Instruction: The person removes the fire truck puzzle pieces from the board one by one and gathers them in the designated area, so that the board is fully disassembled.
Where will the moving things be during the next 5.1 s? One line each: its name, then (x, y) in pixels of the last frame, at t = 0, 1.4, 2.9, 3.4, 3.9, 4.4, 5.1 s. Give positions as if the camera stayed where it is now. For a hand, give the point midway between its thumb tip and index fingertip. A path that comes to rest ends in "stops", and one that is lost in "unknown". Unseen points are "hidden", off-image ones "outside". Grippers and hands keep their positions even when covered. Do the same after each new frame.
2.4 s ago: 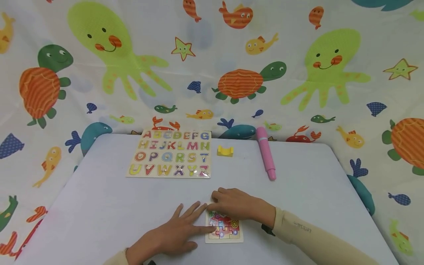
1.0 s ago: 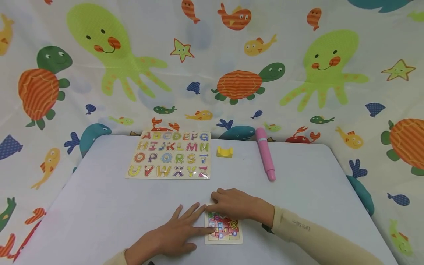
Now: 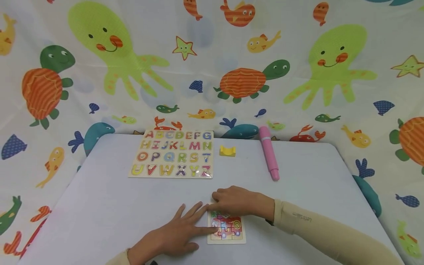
puzzle corner piece with green tree and sky: (215, 213) (215, 212) (248, 196) stops
right hand: (209, 215) (208, 215) (241, 196) (222, 210) (219, 214) stops

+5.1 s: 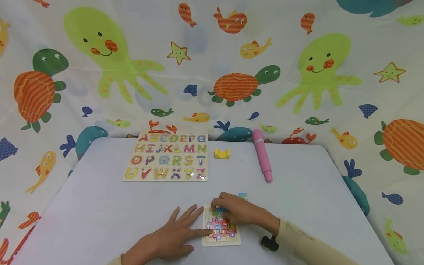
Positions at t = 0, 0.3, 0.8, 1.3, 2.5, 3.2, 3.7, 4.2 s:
puzzle edge piece with sky and greenery: (219, 212) (219, 211) (221, 209) (254, 196) stops
right hand: (213, 216) (212, 215) (217, 209) (249, 198) (248, 197) (223, 217) stops

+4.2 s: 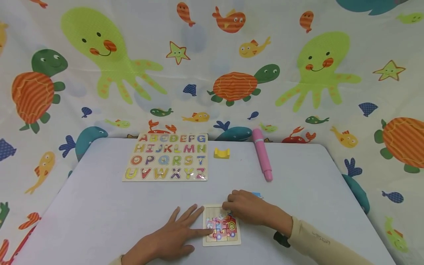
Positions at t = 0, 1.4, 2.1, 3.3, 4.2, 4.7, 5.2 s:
puzzle corner piece with sky and ladder: (229, 213) (269, 195) stops
puzzle edge piece with fire truck windshield: (211, 224) (211, 224) (211, 224) (211, 224) (212, 223) (226, 211) (246, 212)
right hand: (223, 216) (266, 196) (266, 196) (206, 226) (205, 229) (222, 212) (244, 214)

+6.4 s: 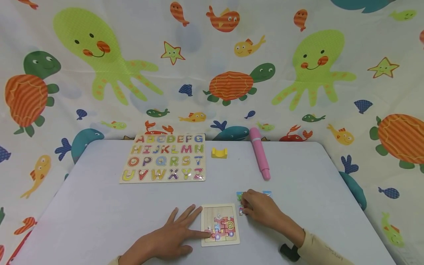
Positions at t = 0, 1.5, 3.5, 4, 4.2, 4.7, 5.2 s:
red and blue puzzle piece with fire truck door: (219, 225) (220, 224) (257, 210) (255, 211) (256, 211) hidden hidden
right hand: (240, 211) (214, 225) (250, 209) (249, 210) (248, 209) (227, 214) (221, 225)

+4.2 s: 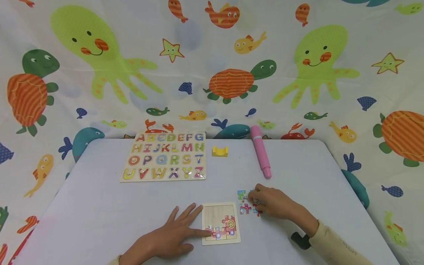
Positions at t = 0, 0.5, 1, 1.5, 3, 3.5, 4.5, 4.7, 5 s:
red puzzle piece with yellow hose reel: (230, 222) (230, 222) (230, 222) (229, 221) (268, 207) stops
right hand: (249, 208) (228, 213) (221, 224) (224, 221) (264, 210) (263, 210) (226, 219) (212, 228) (207, 235)

